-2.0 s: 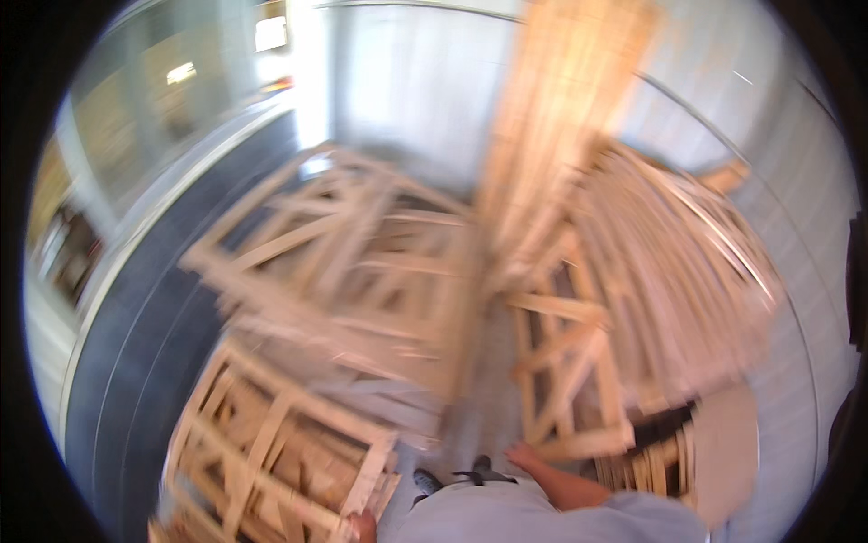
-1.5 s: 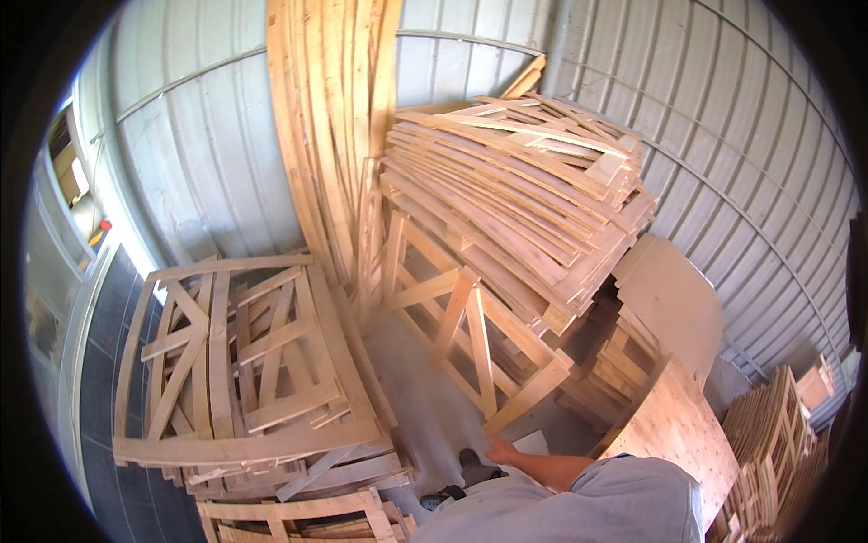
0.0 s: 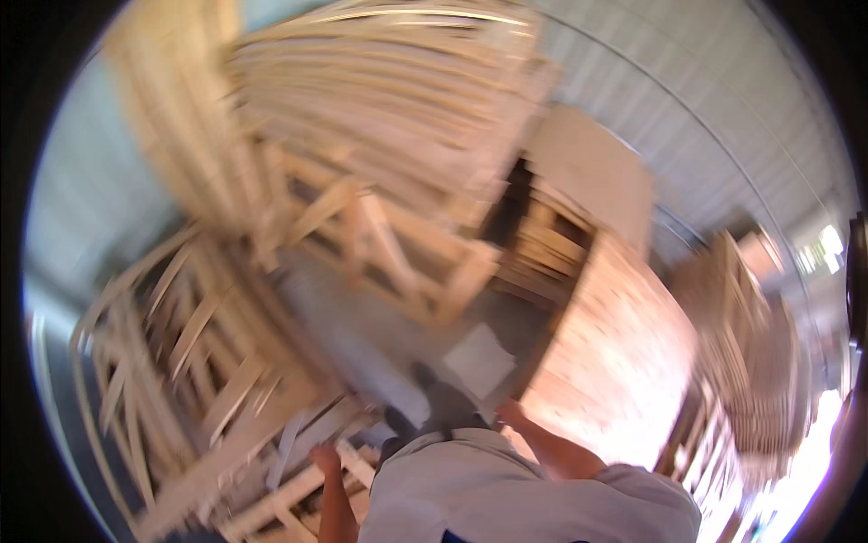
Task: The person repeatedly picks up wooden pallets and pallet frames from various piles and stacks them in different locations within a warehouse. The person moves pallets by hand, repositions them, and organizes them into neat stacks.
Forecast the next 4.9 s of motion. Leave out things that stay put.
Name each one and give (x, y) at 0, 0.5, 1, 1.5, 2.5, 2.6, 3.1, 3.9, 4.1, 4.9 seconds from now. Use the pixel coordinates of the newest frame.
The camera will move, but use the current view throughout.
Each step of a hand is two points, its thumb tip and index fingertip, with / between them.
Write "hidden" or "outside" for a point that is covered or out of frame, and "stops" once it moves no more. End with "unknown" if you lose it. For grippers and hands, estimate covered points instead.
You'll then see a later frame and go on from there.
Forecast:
left hand: (327, 439)/(318, 443) (322, 435)/(317, 438) (345, 402)/(336, 403) (372, 387)/(359, 388) (356, 401)/(344, 397) (356, 400)/(344, 397) (363, 405)/(351, 402) (382, 424)/(378, 422) (378, 426)/(374, 423) (386, 383)/(381, 386)
right hand: (494, 412)/(495, 414) (491, 445)/(494, 449) (497, 450)/(497, 453) (499, 461)/(495, 465) (488, 463)/(483, 469) (488, 463)/(483, 469) (489, 467)/(485, 472) (500, 464)/(497, 468) (508, 449)/(505, 453) (491, 478)/(487, 480)

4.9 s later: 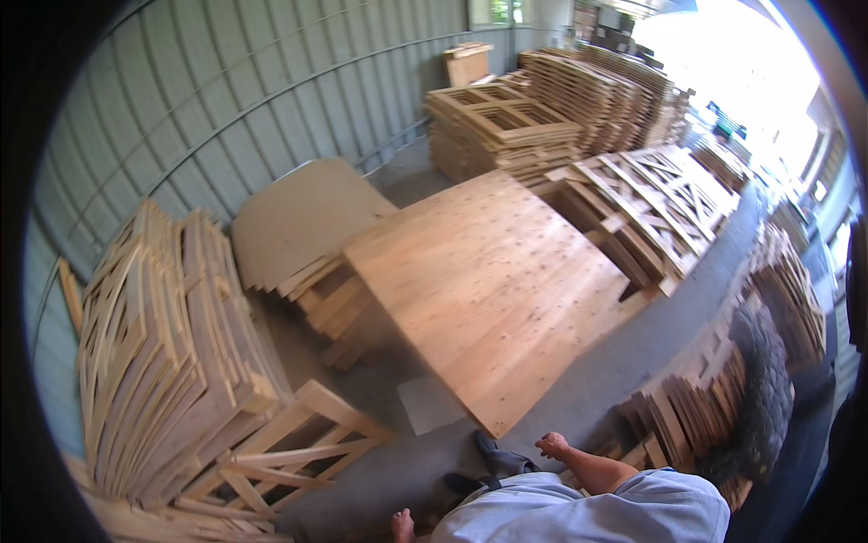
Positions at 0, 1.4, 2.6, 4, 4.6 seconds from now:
plywood-topped wooden pallet: (491, 285) (485, 282) (506, 238) (449, 116) (412, 107)
left hand: (405, 507)/(408, 511) (476, 423)/(473, 430) (546, 314)/(495, 285) (415, 18)/(401, 26) (373, 7)/(371, 11)
right hand: (536, 445)/(539, 447) (555, 378)/(548, 383) (614, 205)/(599, 213) (578, 108)/(564, 118) (548, 74)/(535, 74)

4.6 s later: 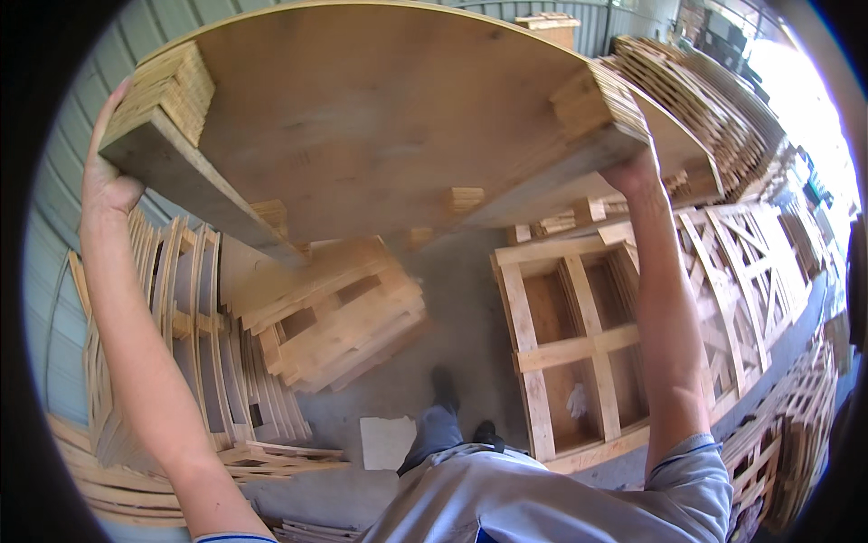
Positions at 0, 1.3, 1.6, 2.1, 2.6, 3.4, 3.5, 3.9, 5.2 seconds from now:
plywood-topped wooden pallet: (387, 129) (416, 162) (412, 140) (449, 131) (454, 147) (377, 196) (377, 196) (377, 196) (377, 177)
left hand: (122, 87)/(145, 74) (192, 160)/(196, 159) (197, 112)/(199, 110) (276, 41)/(283, 41) (332, 133)/(322, 136) (358, 326)/(370, 339) (362, 327)/(371, 341) (373, 351)/(373, 361) (371, 234)/(362, 241)
right hand: (629, 114)/(603, 105) (643, 147)/(627, 138) (636, 125)/(620, 117) (583, 132)/(569, 121) (465, 95)/(460, 107) (500, 286)/(496, 293) (495, 286)/(492, 293) (438, 253)/(440, 256) (371, 195)/(373, 182)

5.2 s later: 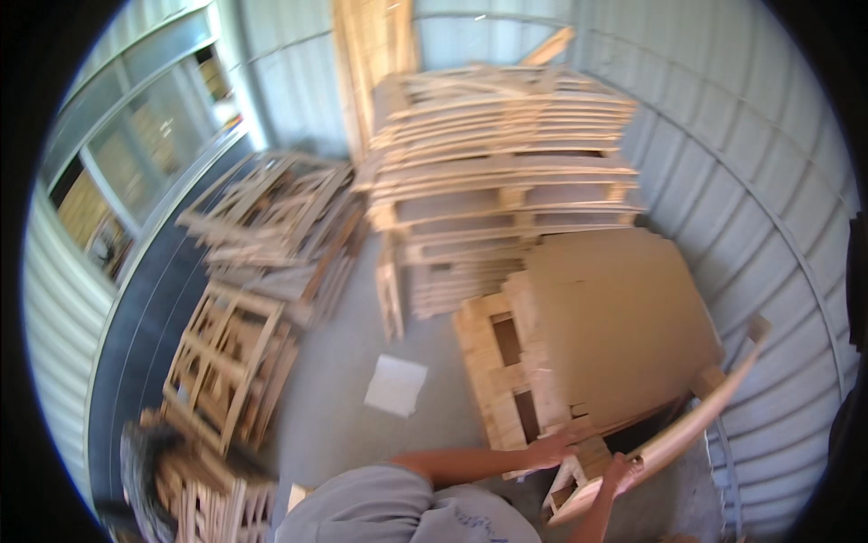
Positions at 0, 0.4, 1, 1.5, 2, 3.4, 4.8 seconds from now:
plywood-topped wooden pallet: (665, 441) (673, 451) (690, 486) (685, 518) (685, 536) (709, 527) (787, 469)
left hand: (570, 453)/(571, 437) (609, 487)/(609, 466) outside/(624, 536) outside outside outside/(689, 530) (766, 413)/(776, 395)
right hand: (621, 455)/(639, 456) (642, 488)/(658, 485) outside outside outside outside unknown

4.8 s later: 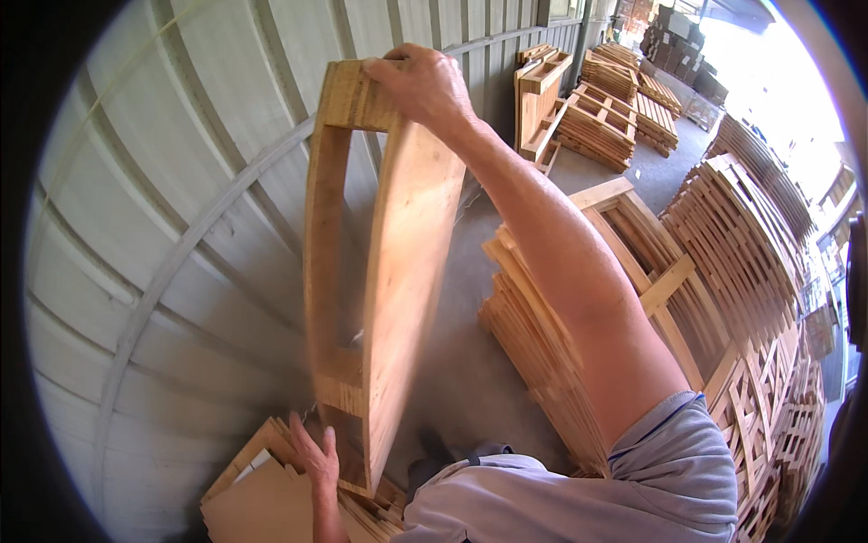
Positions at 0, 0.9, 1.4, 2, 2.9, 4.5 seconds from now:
plywood-topped wooden pallet: (393, 271) (452, 208) (492, 170) (468, 160) (478, 162) (568, 148)
left hand: (328, 430)/(295, 412) (331, 271)/(321, 265) (332, 214)/(325, 206) (363, 235)/(360, 239) (366, 153)/(381, 156) (519, 67)/(527, 73)
right hand: (368, 66)/(386, 64) (536, 37)/(556, 46) (523, 232)/(524, 235) (471, 303)/(469, 306) (439, 253)/(442, 261) (523, 119)/(549, 122)

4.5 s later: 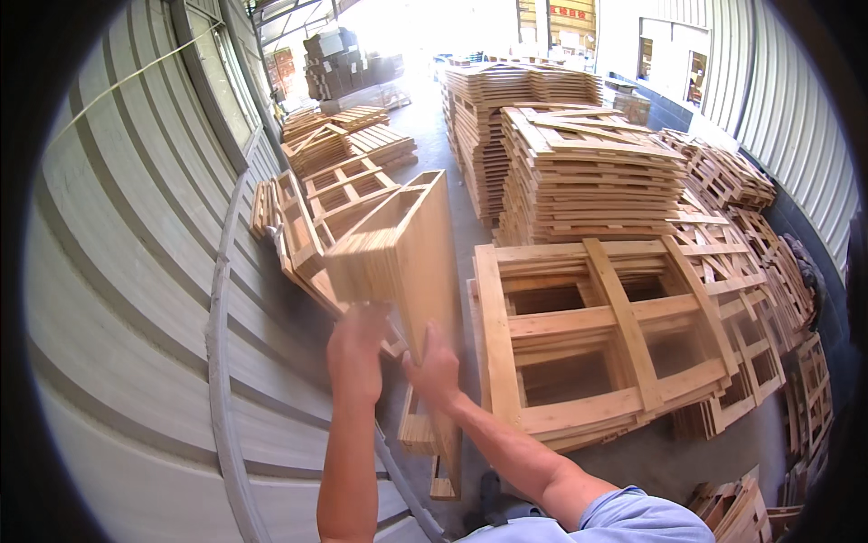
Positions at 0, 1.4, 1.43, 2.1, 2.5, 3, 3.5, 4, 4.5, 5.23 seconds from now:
plywood-topped wooden pallet: (420, 292) (451, 232) (444, 221) (444, 221) (444, 221) (448, 203) (446, 180) (432, 161) (432, 152) (443, 143)
left hand: (353, 322)/(359, 307) (394, 261)/(386, 267) (391, 264)/(384, 270) (404, 303)/(394, 304) (421, 265)/(407, 261) (437, 251)/(429, 239) (429, 212)/(422, 202) (424, 175)/(411, 170) (426, 166)/(418, 163) (427, 117)/(421, 125)
right hand: (408, 357)/(433, 324) (481, 391)/(481, 392) (479, 394)/(478, 395) (455, 342)/(457, 344) (449, 279)/(456, 280) (447, 237)/(455, 226) (439, 195)/(441, 189) (429, 121)/(435, 121) (425, 89)/(433, 94) (469, 182)/(474, 189)

